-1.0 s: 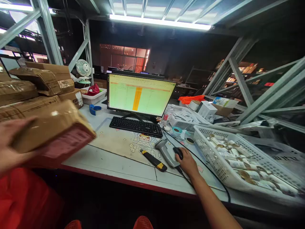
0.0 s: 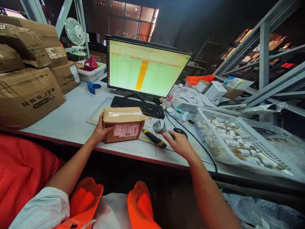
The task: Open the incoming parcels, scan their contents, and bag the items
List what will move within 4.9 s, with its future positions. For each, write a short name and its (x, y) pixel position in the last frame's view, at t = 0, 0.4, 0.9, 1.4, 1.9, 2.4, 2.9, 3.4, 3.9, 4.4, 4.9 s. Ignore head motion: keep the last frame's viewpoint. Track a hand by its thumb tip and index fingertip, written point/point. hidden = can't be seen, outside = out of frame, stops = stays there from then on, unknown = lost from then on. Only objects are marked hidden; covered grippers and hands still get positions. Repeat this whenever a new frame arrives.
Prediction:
gray barcode scanner: (163, 130) (159, 146) (170, 127) stops
black and yellow utility knife: (154, 139) (154, 139) (154, 139) (154, 139) (154, 139) (157, 131) (156, 142) (160, 134) (122, 113) (134, 119) (130, 117)
small taped cardboard box with label: (123, 124) (123, 124) (124, 127) (121, 126) (123, 127) (122, 128) (121, 129) (102, 112) (109, 114) (102, 113) (116, 121)
left hand: (114, 125)/(107, 111) (114, 127)/(105, 111) (115, 136)/(106, 120) (114, 136)/(106, 122) (114, 135)/(106, 120) (113, 138)/(111, 127) (114, 137)/(113, 124) (102, 121)/(95, 101) (104, 122)/(104, 105) (104, 122)/(97, 103) (107, 131)/(100, 109)
right hand: (162, 134)/(165, 134) (162, 151)/(160, 144) (167, 130)/(173, 131) (151, 113)/(153, 111) (147, 123)/(148, 121) (153, 120)/(149, 123) (150, 130)/(152, 137) (154, 129)/(152, 123) (124, 117)/(119, 104) (133, 122)/(124, 111) (138, 119)/(122, 113)

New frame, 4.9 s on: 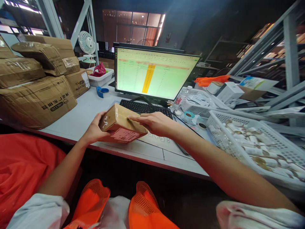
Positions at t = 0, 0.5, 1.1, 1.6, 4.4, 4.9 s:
black and yellow utility knife: (136, 120) (148, 132) (159, 143) stops
left hand: (114, 133)/(107, 112) (112, 129)/(104, 112) (122, 129)/(121, 125) (122, 126)/(123, 120) unknown
right hand: (144, 123)/(129, 117) (153, 137)/(149, 131) (124, 118)/(126, 114) (127, 108)/(132, 114) (225, 154)/(229, 147) (172, 138)/(178, 137)

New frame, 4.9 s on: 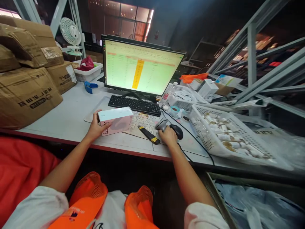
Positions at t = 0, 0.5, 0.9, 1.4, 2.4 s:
gray barcode scanner: (163, 126) (162, 118) (130, 128) (151, 123) (162, 123)
white and pink product box: (115, 120) (123, 135) (121, 140) (125, 137) (115, 126)
left hand: (111, 123)/(101, 111) (110, 147)/(111, 136) (112, 148)/(111, 132) (114, 145)/(115, 132) (109, 133)/(102, 125)
right hand: (160, 131)/(165, 130) (162, 122)/(169, 122) (132, 134)/(138, 133) (150, 130)/(153, 129) (161, 124)/(164, 123)

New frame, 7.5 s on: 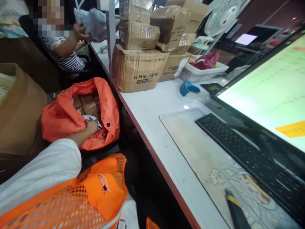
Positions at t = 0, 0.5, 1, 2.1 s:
white plastic mailer with black print: (92, 122) (72, 82) hidden (194, 167)
left hand: (101, 127)/(97, 121) (55, 76)/(59, 73) unknown

